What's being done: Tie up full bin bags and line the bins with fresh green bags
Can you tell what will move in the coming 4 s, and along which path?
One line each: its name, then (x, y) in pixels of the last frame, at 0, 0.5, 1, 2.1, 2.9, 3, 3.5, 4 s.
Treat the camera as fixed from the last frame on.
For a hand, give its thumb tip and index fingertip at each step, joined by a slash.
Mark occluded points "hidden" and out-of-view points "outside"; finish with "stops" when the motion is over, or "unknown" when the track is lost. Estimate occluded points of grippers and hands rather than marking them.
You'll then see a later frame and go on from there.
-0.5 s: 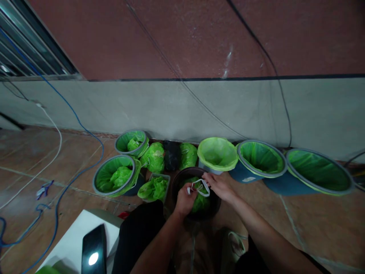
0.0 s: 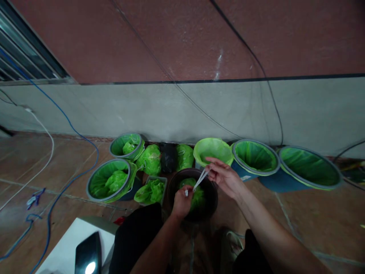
left hand: (193, 191)/(195, 191) (194, 192)/(196, 194) (189, 192)/(189, 199) (190, 184)/(191, 192) (192, 191)/(193, 188) (191, 191)/(194, 187) (192, 191)/(192, 191) (191, 192)/(192, 194)
right hand: (211, 165)/(206, 160) (209, 177)/(201, 169) (201, 190)/(196, 190) (198, 186)/(200, 189) (202, 189)/(194, 185) (199, 188)/(192, 188) (194, 191)/(192, 195) (203, 188)/(199, 188)

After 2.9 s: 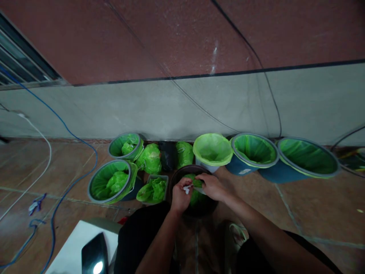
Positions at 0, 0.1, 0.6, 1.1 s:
right hand: (203, 185)/(195, 181) (200, 185)/(193, 185) (195, 188)/(193, 192) (203, 184)/(200, 184)

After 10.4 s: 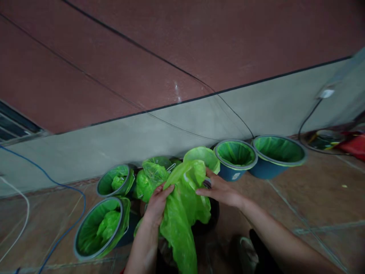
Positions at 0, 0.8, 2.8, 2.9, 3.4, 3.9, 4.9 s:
empty green bin bag: (182, 205) (204, 195) (194, 197) (194, 198) (192, 205) (186, 206) (188, 209)
left hand: (176, 185)/(177, 180) (174, 187)/(173, 177) (153, 204)/(153, 197) (159, 206)/(157, 194) (187, 195)/(192, 191) (162, 193)/(167, 189) (175, 186)/(178, 185)

